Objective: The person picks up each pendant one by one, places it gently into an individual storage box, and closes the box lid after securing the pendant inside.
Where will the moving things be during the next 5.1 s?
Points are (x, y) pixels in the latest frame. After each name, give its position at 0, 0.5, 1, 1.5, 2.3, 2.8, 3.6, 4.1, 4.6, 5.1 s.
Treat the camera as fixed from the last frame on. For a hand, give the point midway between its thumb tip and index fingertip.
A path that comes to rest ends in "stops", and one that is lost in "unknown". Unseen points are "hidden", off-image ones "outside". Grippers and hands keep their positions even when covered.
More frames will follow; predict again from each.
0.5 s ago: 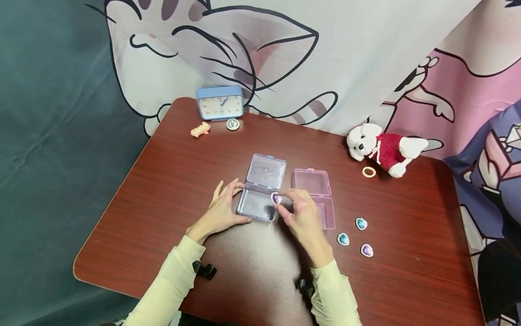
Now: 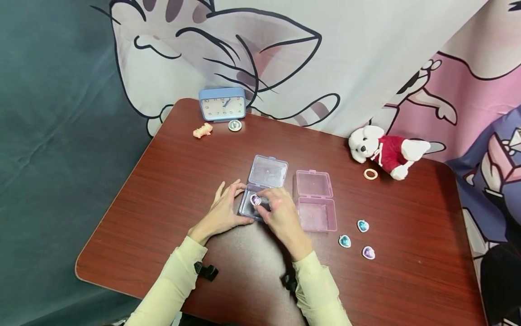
teal heart pendant: (345, 241) (345, 241) (345, 241) (345, 241) (345, 241) (345, 241) (346, 241) (348, 239) (343, 228) (332, 218)
right hand: (255, 202) (252, 203) (251, 202) (260, 201) (343, 222) (351, 237) (346, 241) (348, 239) (344, 228) (332, 217)

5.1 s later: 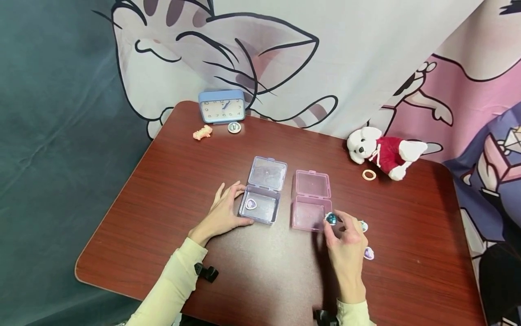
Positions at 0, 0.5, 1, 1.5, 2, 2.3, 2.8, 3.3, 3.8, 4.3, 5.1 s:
teal heart pendant: (331, 218) (307, 209) (280, 203) (269, 202) (267, 202) (267, 202) (266, 204) stops
right hand: (330, 217) (305, 209) (277, 204) (264, 202) (263, 203) (263, 203) (262, 203) (267, 202) (322, 207) (362, 233) (369, 250)

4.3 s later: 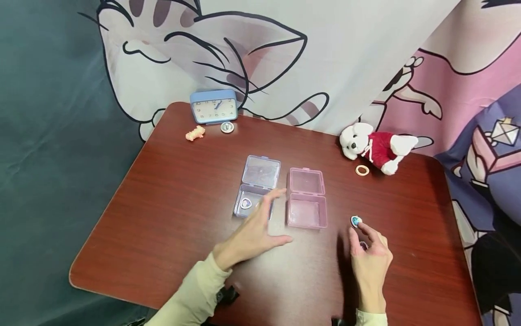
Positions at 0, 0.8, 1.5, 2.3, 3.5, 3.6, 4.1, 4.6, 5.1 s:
purple heart pendant: (361, 248) (361, 248) (362, 247) (342, 223) (319, 207) (322, 207) (318, 209) (299, 202) (298, 202)
left hand: (286, 215) (299, 215) (296, 208) stops
right hand: (355, 228) (363, 245) (363, 246) (343, 222) (320, 206) (321, 207) (317, 209) (297, 202) (296, 201)

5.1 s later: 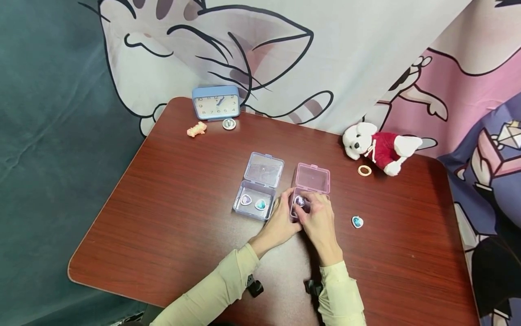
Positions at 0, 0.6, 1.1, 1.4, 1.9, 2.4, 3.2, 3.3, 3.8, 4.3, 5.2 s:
teal heart pendant: (357, 221) (357, 221) (357, 221) (357, 221) (358, 222) (357, 222) (343, 213) (340, 211) (321, 207) (312, 206) (312, 206)
right hand: (297, 201) (298, 200) (331, 200) (355, 214) (357, 222) (358, 222) (345, 212) (342, 210) (322, 206) (313, 206) (313, 206)

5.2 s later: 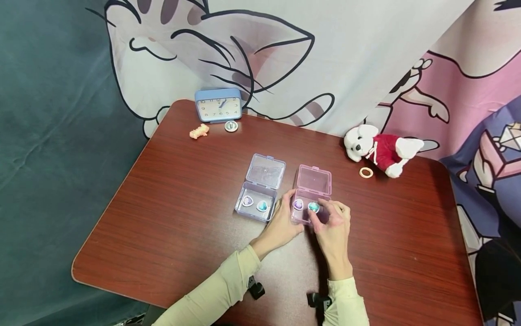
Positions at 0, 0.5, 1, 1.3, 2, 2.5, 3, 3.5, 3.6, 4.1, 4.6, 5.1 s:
translucent pink storage box: (312, 197) (311, 198) (312, 199) (315, 197) (312, 209) (312, 209) (312, 209) (310, 209) (309, 208) (308, 207) (314, 208) (314, 208)
left hand: (298, 209) (298, 209) (298, 209) (299, 209) (298, 209) (297, 209) (299, 218) (248, 196) (248, 198) (246, 201) stops
right hand: (314, 207) (325, 198) (333, 181) (342, 179) (322, 215) (320, 216) (319, 216) (319, 216) (320, 216) (318, 214) (283, 174) (274, 161)

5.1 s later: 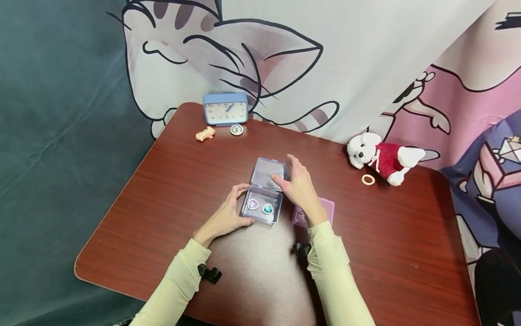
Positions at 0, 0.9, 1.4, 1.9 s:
right hand: (280, 165) (277, 186) (269, 211) (267, 212)

